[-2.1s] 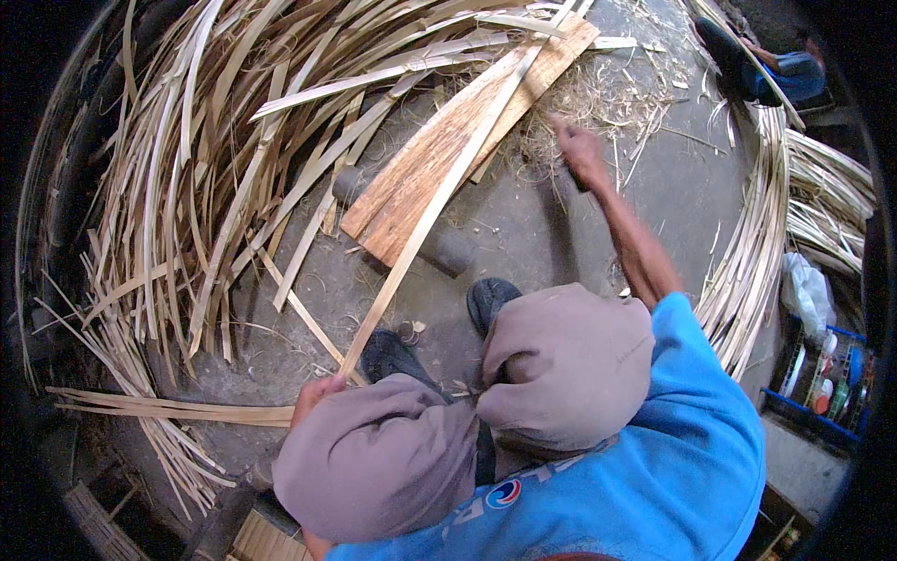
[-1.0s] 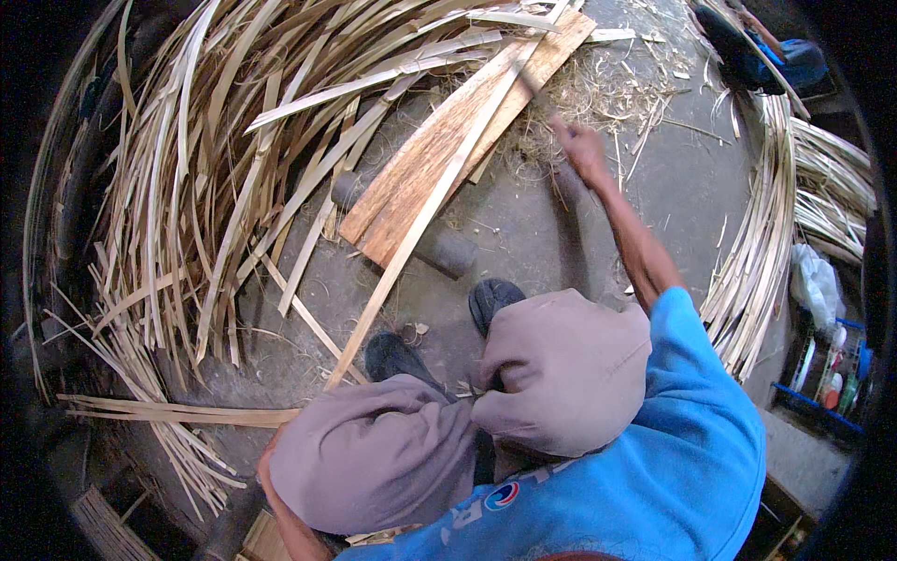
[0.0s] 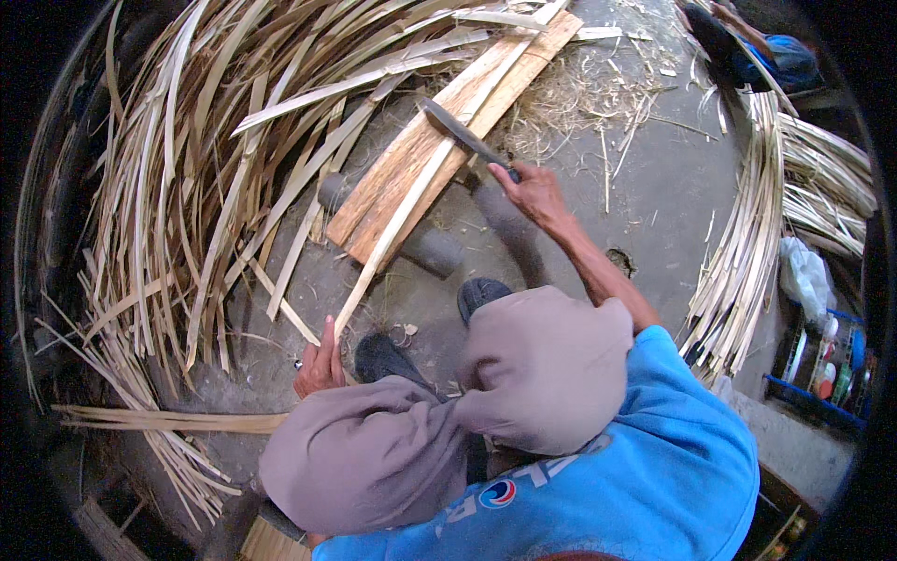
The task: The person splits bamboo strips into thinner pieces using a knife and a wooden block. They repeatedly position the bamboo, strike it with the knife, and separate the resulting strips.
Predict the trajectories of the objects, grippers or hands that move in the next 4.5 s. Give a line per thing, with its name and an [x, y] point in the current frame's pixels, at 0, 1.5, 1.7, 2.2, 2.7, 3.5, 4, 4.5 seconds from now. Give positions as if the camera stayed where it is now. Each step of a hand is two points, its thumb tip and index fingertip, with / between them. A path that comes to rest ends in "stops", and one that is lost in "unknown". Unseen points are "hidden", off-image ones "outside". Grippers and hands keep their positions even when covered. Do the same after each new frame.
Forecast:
large knife with black handle: [474, 143] [451, 150] [426, 226] [441, 182] [448, 180] [448, 165] [547, 89] [441, 182]
long thin bamboo strip: [421, 187] [424, 185] [437, 160] [435, 175] [434, 174] [413, 194] [389, 254] [400, 208]
left hand: [335, 348]/[328, 320] [354, 333]/[355, 341] [359, 322]/[353, 338] [364, 330]/[349, 309] [351, 327]/[343, 309] [346, 321]/[348, 328] [329, 380]/[333, 392] [331, 333]/[329, 369]
right hand: [480, 187]/[501, 195] [471, 172]/[491, 181] [466, 234]/[486, 224] [463, 211]/[482, 219] [486, 194]/[504, 198] [480, 188]/[494, 202] [534, 115]/[545, 134] [468, 209]/[488, 210]

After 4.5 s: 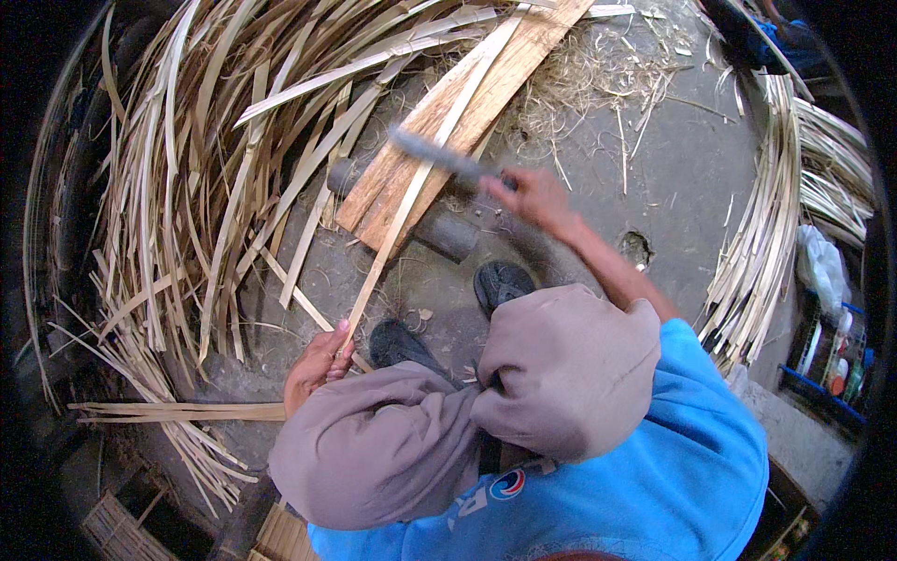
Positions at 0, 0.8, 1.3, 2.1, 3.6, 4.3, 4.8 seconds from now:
large knife with black handle: [455, 163] [521, 87] [522, 82] [513, 76] [488, 124] [468, 151] [562, 77]
long thin bamboo strip: [413, 189] [349, 279] [347, 285] [354, 246] [375, 240] [374, 231] [358, 250]
left hand: [344, 318]/[343, 355] [318, 333]/[325, 338] [243, 314]/[258, 304] [283, 371]/[283, 394] [314, 334]/[313, 356] [342, 276]/[339, 265] [308, 320]/[304, 309]
right hand: [484, 191]/[505, 191] [534, 93]/[553, 111] [523, 90]/[541, 116] [526, 99]/[549, 114] [522, 138]/[530, 143] [496, 175]/[510, 178] [560, 97]/[573, 122]

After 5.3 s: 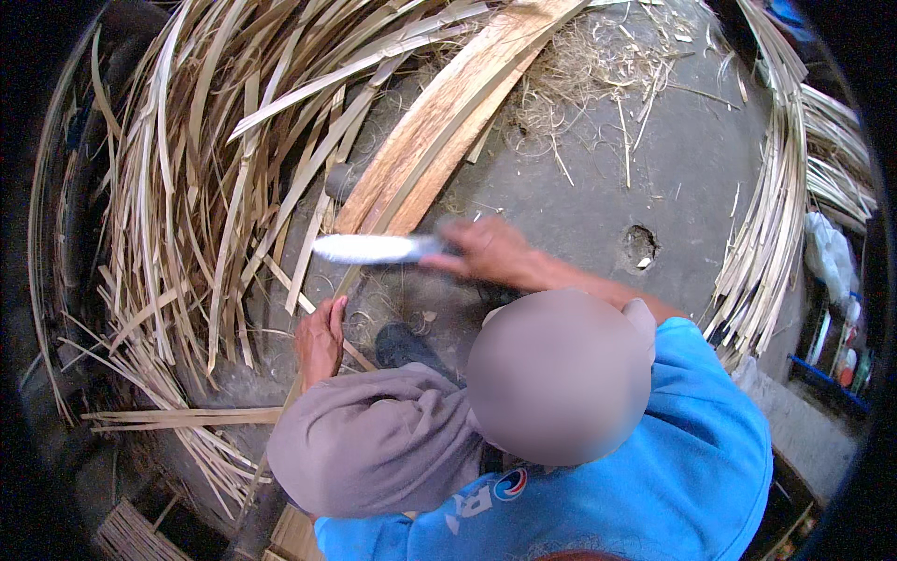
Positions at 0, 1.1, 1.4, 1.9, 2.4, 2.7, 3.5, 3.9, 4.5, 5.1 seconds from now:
large knife with black handle: [392, 250] [468, 136] [469, 149] [452, 168] [530, 92] [526, 87] [471, 132] [459, 142] [515, 102] [423, 223]
long thin bamboo strip: [369, 241] [376, 249] [368, 258] [367, 262] [361, 257] [353, 269] [368, 244] [357, 251] [369, 261] [365, 260]
left hand: [339, 299]/[337, 313] [353, 281]/[346, 265] [350, 282]/[348, 270] [352, 288]/[348, 272] [325, 316]/[323, 301] [306, 350]/[304, 334] [341, 294]/[330, 308] [306, 337]/[297, 351] [354, 281]/[350, 303] [342, 286]/[340, 313]
right hand: [433, 261]/[454, 242] [494, 156]/[512, 165] [503, 177]/[518, 182] [479, 201]/[500, 199] [529, 130]/[546, 143] [539, 126]/[550, 126] [491, 169]/[514, 172] [510, 136]/[529, 146] [515, 117]/[532, 138] [466, 210]/[489, 212]

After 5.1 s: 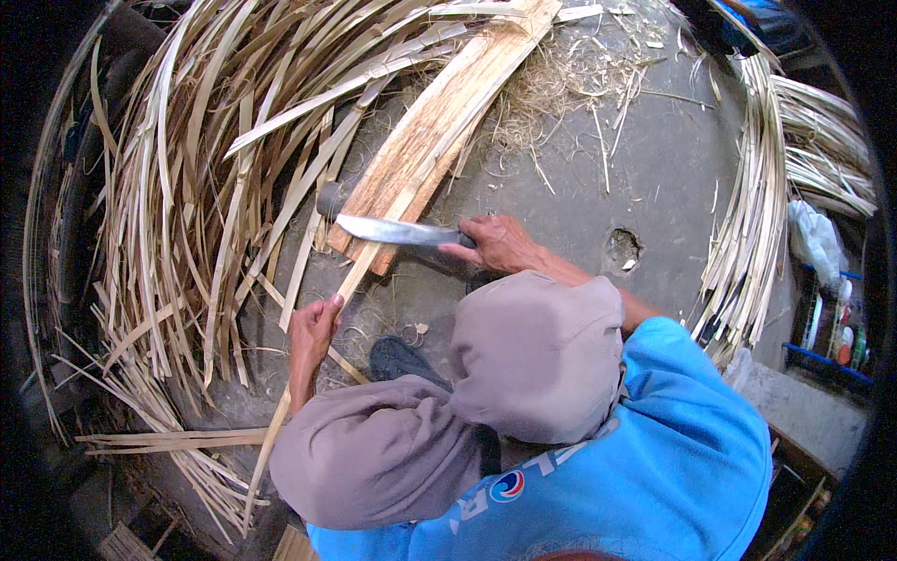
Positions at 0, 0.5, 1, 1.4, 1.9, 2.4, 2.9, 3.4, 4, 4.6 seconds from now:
large knife with black handle: [413, 234] [517, 105] [507, 90] [504, 92] [500, 109] [446, 175] [461, 160] [504, 115] [573, 87] [428, 177]
long thin bamboo strip: [357, 273] [344, 281] [347, 274] [370, 230] [352, 262] [348, 261] [344, 271] [341, 277] [336, 285] [355, 282]
left hand: [337, 298]/[335, 326] [307, 341]/[308, 368] [316, 345]/[308, 335] [344, 287]/[330, 264] [339, 290]/[333, 272] [324, 296]/[324, 283] [324, 303]/[322, 287] [313, 320]/[311, 305] [315, 328]/[312, 317] [344, 311]/[336, 325]
right hand: [454, 219]/[476, 222] [510, 133]/[523, 150] [518, 106]/[536, 128] [508, 106]/[524, 131] [502, 119]/[515, 144] [473, 200]/[494, 198] [494, 178]/[511, 181] [518, 143]/[536, 153] [562, 101]/[571, 124] [460, 201]/[477, 199]

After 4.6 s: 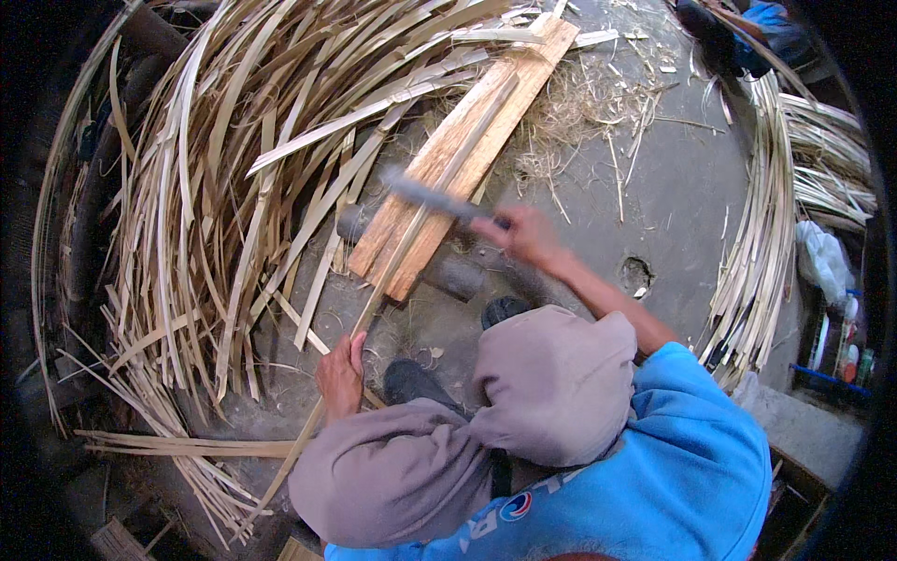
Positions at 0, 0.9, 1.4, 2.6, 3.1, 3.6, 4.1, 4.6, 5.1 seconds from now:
large knife with black handle: [448, 205] [473, 171] [577, 143] [523, 150] [495, 157] [443, 213] [475, 167] [494, 138] [441, 238]
long thin bamboo strip: [371, 306] [365, 317] [360, 288] [362, 309] [360, 325] [363, 322] [360, 326] [348, 311] [356, 299]
left hand: [360, 334]/[351, 347] [348, 361]/[341, 375] [339, 349]/[329, 331] [332, 364]/[326, 347] [340, 363]/[334, 356] [358, 345]/[348, 358] [349, 358]/[341, 370] [358, 352]/[334, 324] [349, 313]/[347, 301]
right hand: [479, 231]/[495, 228] [512, 181]/[529, 184] [585, 123]/[568, 150] [520, 193]/[529, 196] [510, 180]/[527, 191] [475, 235]/[498, 227] [511, 169]/[534, 170] [506, 159]/[528, 174] [480, 256]/[501, 256]

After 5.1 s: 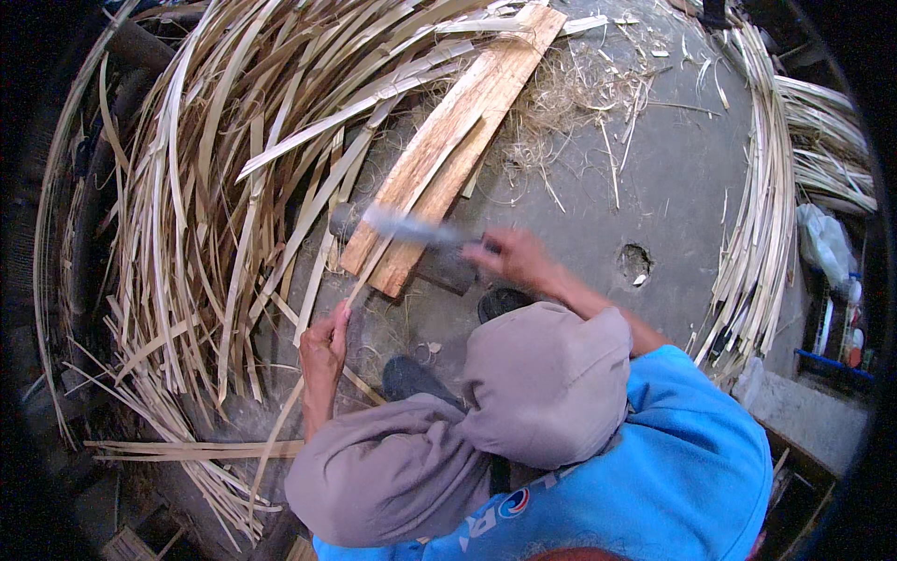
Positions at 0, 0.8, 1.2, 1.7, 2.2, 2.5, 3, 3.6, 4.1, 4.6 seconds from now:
large knife with black handle: [432, 234] [540, 123] [443, 209] [455, 178] [536, 120] [542, 144] [540, 157] stops
long thin bamboo strip: [350, 300] [356, 308] [367, 338] [370, 336] [370, 327] [359, 320] [297, 294] [257, 269] [169, 294] [218, 369]
left hand: [344, 314]/[341, 302] [348, 325]/[343, 314] [365, 351]/[357, 361] [370, 348]/[363, 357] [369, 340]/[363, 347] [361, 331]/[354, 325] [329, 282]/[305, 256] [185, 368]/[185, 300] [130, 359]/[130, 311] [190, 373]/[209, 359]
right hand: [471, 250]/[493, 248] [539, 139]/[550, 165] [479, 216]/[504, 216] [484, 201]/[513, 197] [537, 136]/[552, 158] [544, 149]/[565, 157] [451, 167]/[450, 149] [536, 100]/[532, 97] [507, 149]/[505, 143] [346, 343]/[359, 341]

